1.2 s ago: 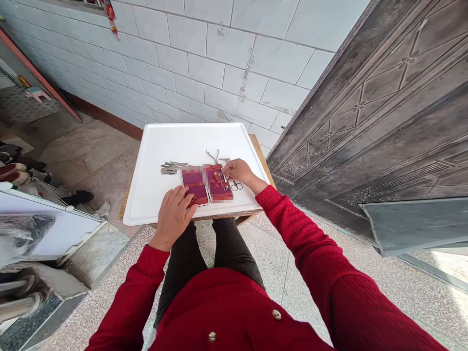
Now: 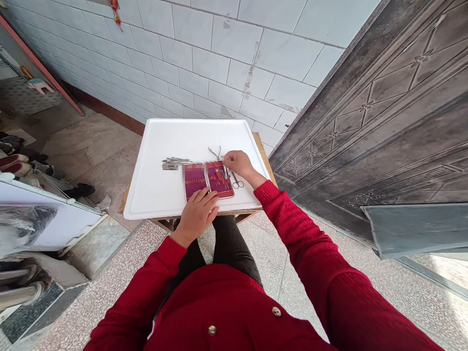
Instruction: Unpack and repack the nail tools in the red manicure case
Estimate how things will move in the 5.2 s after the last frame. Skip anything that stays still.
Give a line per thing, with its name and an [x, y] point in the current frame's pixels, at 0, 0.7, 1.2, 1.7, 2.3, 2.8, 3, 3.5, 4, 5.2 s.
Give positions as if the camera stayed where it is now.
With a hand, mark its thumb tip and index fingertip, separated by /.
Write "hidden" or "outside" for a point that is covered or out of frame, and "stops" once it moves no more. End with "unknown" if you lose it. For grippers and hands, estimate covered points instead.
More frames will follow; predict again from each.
flat steel tweezers: [224, 170] [223, 155] hidden hidden hidden hidden hidden hidden hidden hidden
slim steel manicure tool: hidden hidden [218, 173] [219, 172] [219, 170] [217, 170] [219, 168] [227, 155] [228, 158] hidden
left hand: [216, 207]/[221, 199] [216, 207]/[221, 198] [216, 207]/[221, 199] [216, 207]/[221, 198] [216, 206]/[221, 198] [217, 206]/[221, 198] [216, 206]/[221, 199] [215, 206]/[221, 199] [214, 208]/[218, 199] [186, 203]/[189, 196]
right hand: [224, 161]/[225, 165] [226, 159]/[226, 161] [222, 174]/[224, 173] [220, 174]/[221, 174] [219, 174]/[220, 175] [218, 174]/[214, 170] [217, 172]/[219, 172] [228, 156]/[228, 156] [232, 163]/[229, 163] [228, 163]/[218, 160]

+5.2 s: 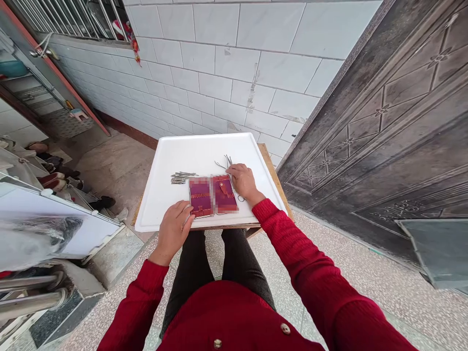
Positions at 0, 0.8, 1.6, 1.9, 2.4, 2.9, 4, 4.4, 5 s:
right hand: [234, 175]/[225, 173] [237, 177]/[227, 173] [193, 176]/[189, 179] [194, 176]/[190, 179] [184, 183]/[178, 186] [186, 182]/[180, 186] [185, 178]/[188, 181] [186, 175]/[187, 178] [187, 178]/[184, 180]

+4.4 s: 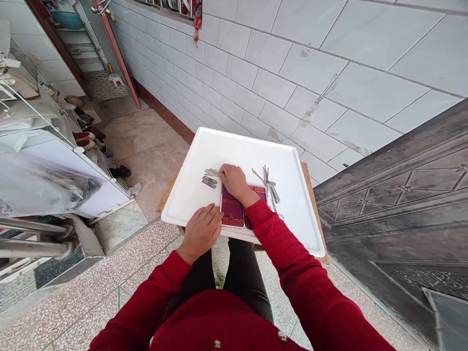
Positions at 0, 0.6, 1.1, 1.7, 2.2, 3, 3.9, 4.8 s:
right hand: [221, 172]/[220, 175] [220, 175]/[215, 177] [221, 178]/[214, 179] [218, 172]/[218, 178] [218, 170]/[219, 174] [223, 170]/[223, 172] [219, 168]/[219, 174] [224, 169]/[222, 160]

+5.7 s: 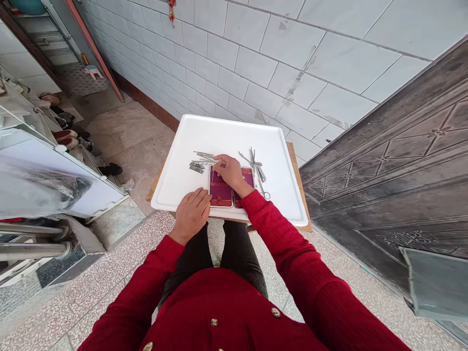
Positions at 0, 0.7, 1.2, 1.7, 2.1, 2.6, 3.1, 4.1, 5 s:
thin steel nail pick: [214, 169] [211, 172] [211, 173] [212, 173] [211, 173] [211, 173] [212, 174] [216, 165] [204, 162]
right hand: [215, 167]/[212, 161] [214, 167]/[209, 166] [217, 168]/[208, 167] [214, 169]/[209, 169] [214, 169]/[211, 166] [216, 170]/[210, 170] [216, 173]/[210, 173] [222, 161]/[218, 164] [212, 159]/[211, 162]

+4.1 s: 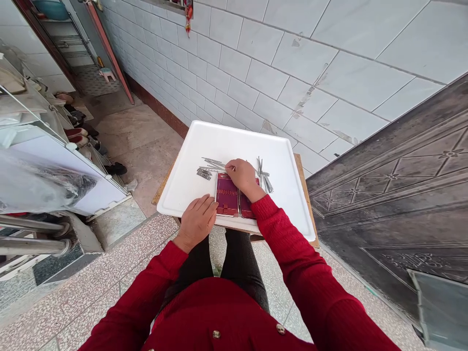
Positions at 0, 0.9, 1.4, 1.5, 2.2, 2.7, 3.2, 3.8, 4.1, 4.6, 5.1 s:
thin steel nail pick: [224, 172] [212, 168] hidden hidden hidden hidden hidden hidden hidden hidden hidden
thin steel cuticle pusher: hidden [216, 164] [224, 162] [225, 162] [222, 179] [221, 181] [221, 183] [219, 191] stops
right hand: [230, 168]/[226, 171] [220, 166]/[219, 168] [224, 163]/[225, 158] [223, 166]/[224, 155] [220, 176]/[220, 169] [221, 177]/[220, 171] [226, 175]/[219, 174] [223, 179]/[220, 181] [222, 180]/[219, 181] [224, 158]/[219, 161] [218, 160]/[216, 162]

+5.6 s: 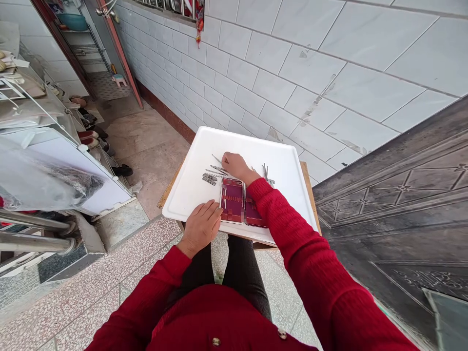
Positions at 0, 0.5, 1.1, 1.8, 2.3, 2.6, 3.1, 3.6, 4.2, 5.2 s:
thin steel manicure stick: [219, 160] [230, 173] [228, 187] [228, 196] stops
slender steel nail scraper: hidden hidden hidden hidden hidden [216, 171] [216, 171] [216, 171] [213, 171] [230, 181]
right hand: [225, 163]/[222, 165] [227, 181]/[226, 164] [229, 183]/[224, 179] [232, 183]/[223, 183] [234, 183]/[225, 183] [238, 180]/[229, 180] [235, 182]/[227, 181] [233, 180]/[226, 179] [221, 170]/[218, 172] [230, 181]/[227, 169]

